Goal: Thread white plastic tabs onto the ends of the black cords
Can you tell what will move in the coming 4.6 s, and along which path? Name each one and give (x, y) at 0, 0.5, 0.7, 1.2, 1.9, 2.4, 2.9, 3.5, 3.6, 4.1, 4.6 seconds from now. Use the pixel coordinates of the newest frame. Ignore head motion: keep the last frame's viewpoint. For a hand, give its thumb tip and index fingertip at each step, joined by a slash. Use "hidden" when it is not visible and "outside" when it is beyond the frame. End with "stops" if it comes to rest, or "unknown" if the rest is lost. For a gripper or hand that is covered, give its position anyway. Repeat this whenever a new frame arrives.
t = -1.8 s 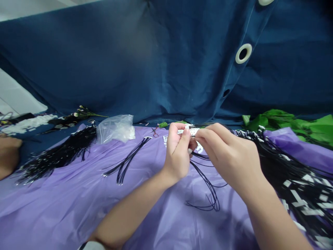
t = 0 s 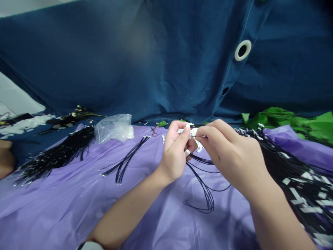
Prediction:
black cord bundle with white tabs: (199, 172) (198, 173) (196, 164) (195, 149) (188, 142) (191, 138) (190, 137) (192, 138) (192, 138) (193, 140) (194, 142)
left hand: (190, 125)/(187, 132) (191, 126)/(187, 132) (185, 121)/(182, 128) (173, 115)/(172, 121) (173, 121)/(170, 126) (174, 117)/(173, 125) (174, 114)/(174, 120) (178, 116)/(177, 122) (179, 116)/(178, 122) (176, 120)/(176, 124) (177, 119)/(176, 125)
right hand: (202, 136)/(200, 135) (197, 136)/(195, 137) (200, 135)/(199, 137) (211, 129)/(208, 139) (191, 155)/(188, 156) (190, 158)/(190, 165) (186, 157)/(180, 158) (191, 151)/(186, 158) (191, 150)/(187, 158) (238, 141)/(232, 144) outside/(292, 96)

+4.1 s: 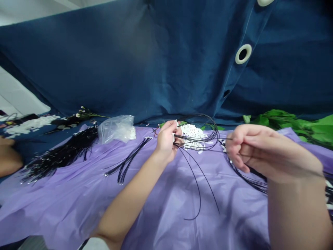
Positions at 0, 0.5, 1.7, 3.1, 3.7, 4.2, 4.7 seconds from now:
black cord bundle with white tabs: (195, 141) (196, 142) (196, 156) (194, 156) (188, 141) (191, 143) (198, 144)
left hand: (178, 121)/(177, 126) (179, 120)/(178, 126) (189, 124)/(187, 131) (188, 125)/(185, 130) (178, 122)/(175, 127) (177, 122)/(176, 125) (180, 122)/(177, 126)
right hand: (238, 141)/(231, 145) (331, 94)/(288, 100) (207, 136)/(206, 139) (207, 141)/(201, 145) (191, 153)/(195, 158) (216, 146)/(210, 142) (270, 105)/(262, 101)

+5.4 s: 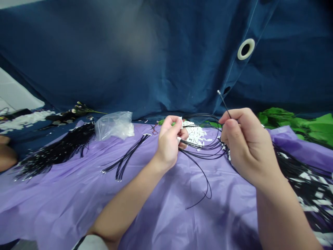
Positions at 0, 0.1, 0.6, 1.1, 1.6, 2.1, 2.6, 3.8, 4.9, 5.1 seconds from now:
black cord bundle with white tabs: (200, 147) (200, 147) (200, 153) (201, 153) (201, 153) (200, 154) (199, 154) (196, 159) (201, 157) (201, 157)
left hand: (183, 117)/(180, 124) (184, 117)/(181, 124) (188, 120)/(183, 127) (189, 119)/(185, 126) (189, 119)/(185, 126) (189, 119)/(185, 127) (188, 120)/(186, 127) (189, 121)/(187, 128) (192, 119)/(190, 127) (194, 120)/(193, 129)
right hand: (226, 123)/(219, 125) (224, 125)/(221, 124) (209, 137)/(208, 143) (209, 135)/(208, 142) (210, 135)/(209, 137) (211, 137)/(209, 140) (210, 135)/(208, 139) (197, 134)/(197, 135) (202, 130)/(199, 132) (204, 130)/(200, 130)

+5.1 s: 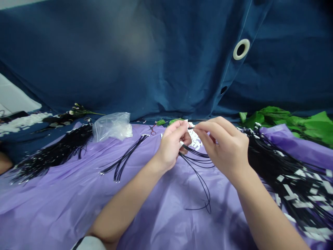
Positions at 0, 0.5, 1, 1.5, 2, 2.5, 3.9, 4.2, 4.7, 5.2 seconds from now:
black cord bundle with white tabs: (197, 156) (188, 137) (186, 138) (191, 140) (193, 143) (195, 148) (194, 156) (197, 157) (196, 162) (197, 165)
left hand: (189, 120)/(189, 129) (171, 116)/(170, 122) (171, 116)/(172, 121) (170, 110)/(171, 116) (175, 113)/(176, 117) (182, 118)/(183, 117) (183, 119)/(185, 120) (186, 120)/(188, 121) (188, 121)/(190, 123) (191, 125)/(191, 126)
right hand: (200, 130)/(196, 130) (191, 154)/(192, 157) (190, 154)/(188, 159) (205, 164)/(199, 168) (244, 115)/(233, 114) (206, 130)/(202, 129) (205, 134)/(204, 136) (206, 135)/(204, 140) (205, 139)/(202, 141) (200, 136)/(197, 139)

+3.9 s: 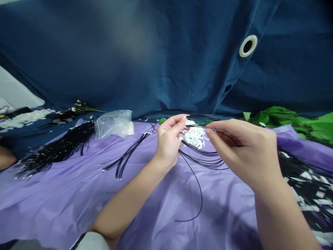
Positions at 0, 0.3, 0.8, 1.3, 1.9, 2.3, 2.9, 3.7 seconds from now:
black cord bundle with white tabs: (199, 155) (201, 156) (201, 161) (201, 165) (189, 136) (193, 131) (199, 126) (211, 118)
left hand: (187, 117)/(189, 118) (191, 118)/(193, 119) (193, 120)/(194, 121) (196, 123)/(196, 124) (174, 116)/(177, 117) (174, 117)/(174, 116) (192, 120)/(191, 119) (200, 126)/(194, 120)
right hand: (210, 132)/(209, 135) (212, 134)/(210, 139) (210, 138)/(208, 140) (205, 135)/(201, 138) (190, 159)/(188, 168) (264, 101)/(253, 103) (209, 129)/(207, 130) (222, 129)/(220, 130)

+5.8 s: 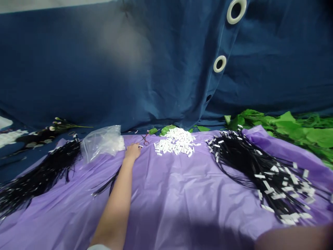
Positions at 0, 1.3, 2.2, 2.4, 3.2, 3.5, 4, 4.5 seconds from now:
black cord bundle with a white end: hidden (113, 180) (108, 123) (146, 137) (166, 151) (182, 156) stops
small white plastic tab: hidden hidden hidden hidden (185, 139) (183, 131) (178, 134) (174, 135)

